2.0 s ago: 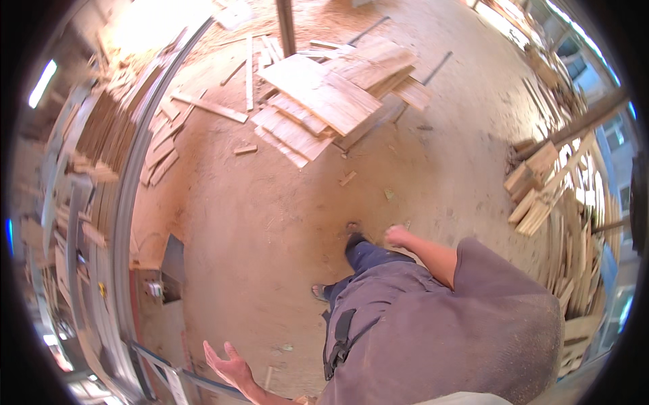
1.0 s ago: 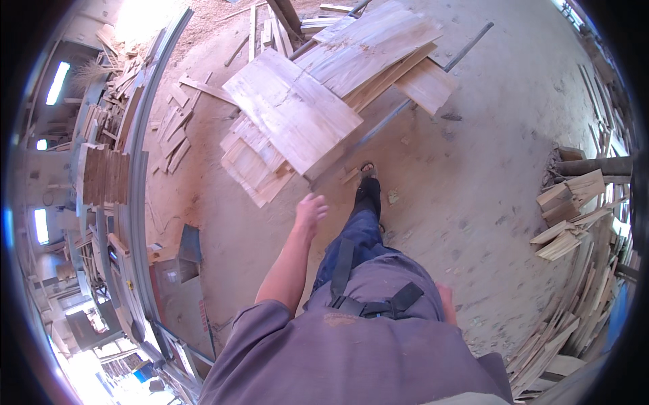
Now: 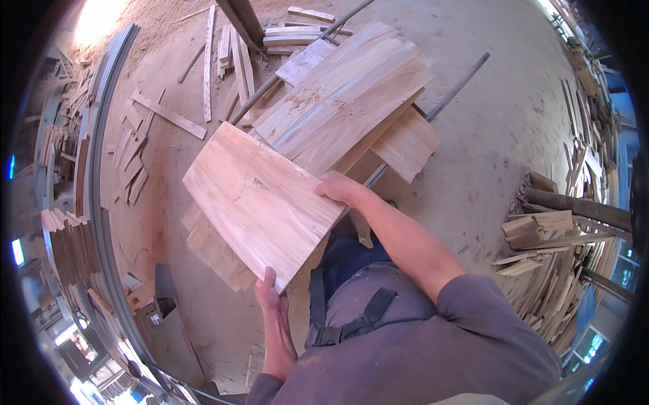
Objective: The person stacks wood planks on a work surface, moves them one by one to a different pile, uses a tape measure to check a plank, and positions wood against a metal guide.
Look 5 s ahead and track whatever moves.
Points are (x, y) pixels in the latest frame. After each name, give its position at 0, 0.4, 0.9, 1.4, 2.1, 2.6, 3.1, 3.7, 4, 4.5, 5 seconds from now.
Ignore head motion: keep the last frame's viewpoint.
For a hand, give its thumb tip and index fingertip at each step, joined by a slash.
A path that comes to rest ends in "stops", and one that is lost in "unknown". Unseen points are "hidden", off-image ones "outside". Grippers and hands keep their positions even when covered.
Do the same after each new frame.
short wide wooden panel: (264, 202) (278, 195) (333, 149) (370, 95) (383, 103) (441, 178) (446, 273) (432, 259) (455, 242) (438, 176) (420, 198)
short wide wooden panel: (345, 99) (345, 99) (345, 99) (345, 99) (416, 39) (456, 99) (431, 294) (427, 277) (448, 245) (435, 167) (429, 160)
left hand: (270, 269)/(269, 261) (292, 270)/(291, 267) (320, 238)/(317, 237) (315, 112)/(299, 100) (335, 130)/(316, 117) (411, 206)/(412, 192) (429, 266)/(430, 268) (415, 247)/(417, 245) (461, 196)/(452, 187) (268, 233)/(257, 225) (235, 243)/(224, 244)
right hand: (316, 188)/(319, 193) (351, 202)/(353, 204) (401, 197)/(400, 205) (372, 164)/(370, 166) (391, 154)/(388, 153) (461, 256)/(453, 247) (455, 319)/(444, 313) (460, 277)/(448, 276) (458, 256)/(451, 251) (421, 195)/(418, 187) (388, 214)/(385, 214)

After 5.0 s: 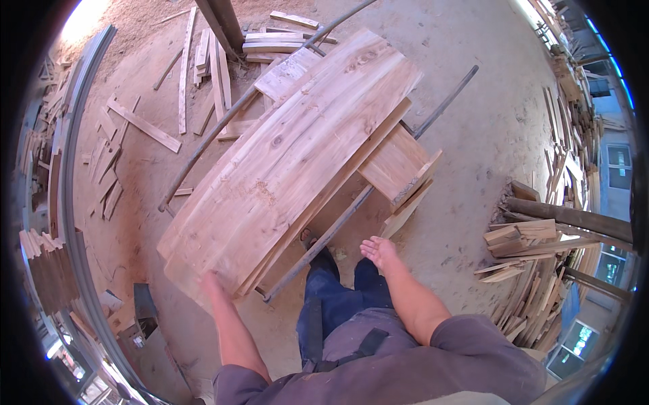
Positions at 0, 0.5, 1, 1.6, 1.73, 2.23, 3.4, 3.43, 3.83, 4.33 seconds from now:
long knotty wooden panel: (299, 157) (303, 168) (351, 162) (323, 176) (324, 174) (326, 171) (329, 205) (329, 206) (332, 199) (330, 165)
left hand: (215, 273)/(204, 273) (272, 274)/(245, 276) (338, 307)/(328, 283) (264, 288)/(261, 279) (271, 285)/(271, 278) (275, 276)/(280, 276) (272, 272)/(284, 273) (271, 271)/(284, 272) (289, 271)/(295, 271) (296, 270)/(297, 270)
right hand: (374, 236)/(370, 236) (313, 217)/(311, 217) (352, 229)/(354, 224) (364, 264)/(362, 257) (362, 269)/(354, 269) (360, 269)/(358, 270) (369, 270)/(367, 268) stops

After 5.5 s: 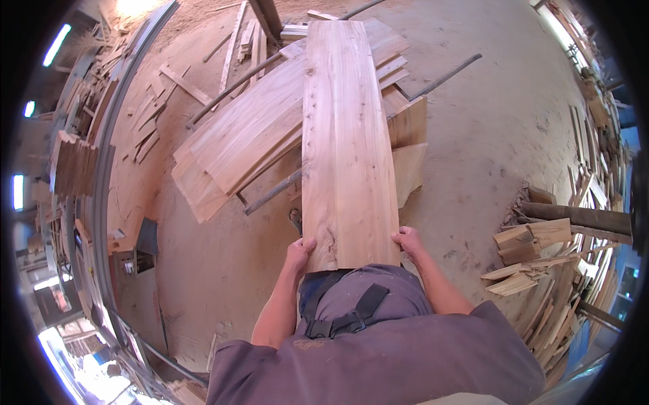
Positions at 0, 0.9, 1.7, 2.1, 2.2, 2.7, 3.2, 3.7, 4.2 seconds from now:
long knotty wooden panel: (347, 142) (297, 151) (281, 223) (279, 207) (282, 194) (299, 217) (264, 227) (319, 158) (339, 138)
left hand: (315, 240)/(317, 239) (261, 248)/(264, 242) (244, 360)/(249, 352) (233, 372)/(241, 365) (223, 369)/(227, 362) (155, 320)/(162, 307) (148, 242)/(149, 232) (305, 96)/(275, 99) (297, 55)/(273, 46)
right hand: (392, 235)/(392, 235) (302, 248)/(302, 246) (316, 193)/(314, 196) (321, 175)/(318, 177) (325, 170)/(319, 172) (382, 222)/(370, 213) (375, 244)/(367, 233) (358, 215)/(351, 217) (376, 271)/(374, 271)

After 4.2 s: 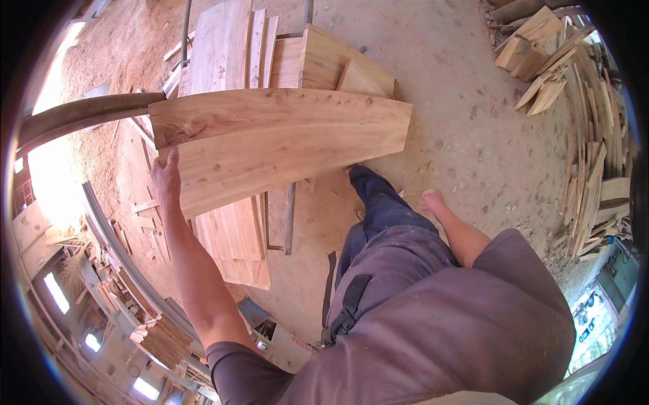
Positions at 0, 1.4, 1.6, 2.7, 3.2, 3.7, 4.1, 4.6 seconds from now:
long knotty wooden panel: (284, 137) (276, 97) (276, 97) hidden hidden hidden hidden hidden
left hand: (174, 148)/(157, 158) (284, 191)/(268, 182) (327, 255)/(316, 246) (377, 335)/(376, 337) (402, 370)/(407, 369) (421, 387)/(429, 386) (428, 386)/(437, 381) (419, 391)/(427, 387)
right hand: (421, 195)/(420, 198) (394, 161)/(393, 160) (370, 149)/(370, 150) (308, 273)/(308, 272) (327, 352)/(328, 348) (356, 390)/(354, 387) (359, 387)/(357, 382) (353, 391)/(350, 388)

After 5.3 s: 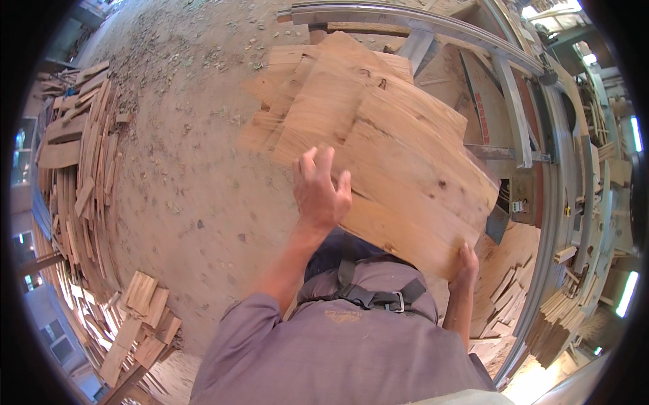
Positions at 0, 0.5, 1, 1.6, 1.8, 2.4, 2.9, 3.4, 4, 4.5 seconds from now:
stack of short wooden panels: (396, 172) (373, 142) (362, 141) (377, 199) (376, 200) (379, 140) (376, 140) (383, 182) (374, 201) (350, 232)
left hand: (345, 173)/(328, 148) (305, 115)/(282, 101) (292, 105)/(267, 95) (294, 188)/(280, 174) (298, 180)/(286, 168) (316, 84)/(296, 71) (318, 89)/(293, 77) (305, 104)/(297, 110) (263, 159)/(277, 164) (230, 261)/(238, 248)
right hand: (464, 244)/(457, 237) (456, 199)/(453, 190) (440, 192)/(438, 174) (448, 249)/(447, 236) (445, 251)/(444, 238) (449, 208)/(443, 198) (460, 197)/(447, 184) (462, 238)/(449, 225) (456, 245)/(440, 234) (452, 236)/(430, 210)

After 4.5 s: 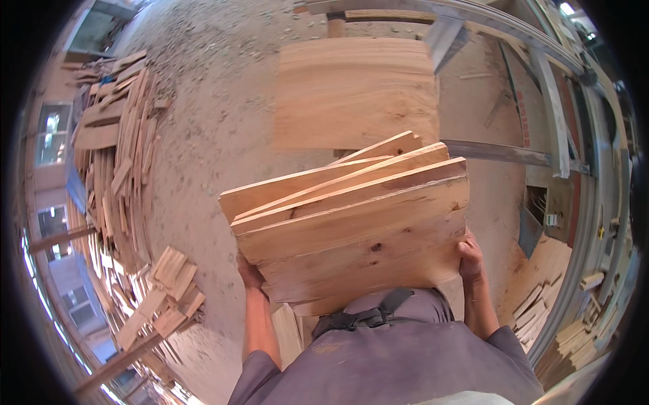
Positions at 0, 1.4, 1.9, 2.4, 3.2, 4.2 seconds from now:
stack of short wooden panels: (353, 231) hidden hidden hidden (395, 141) (402, 142)

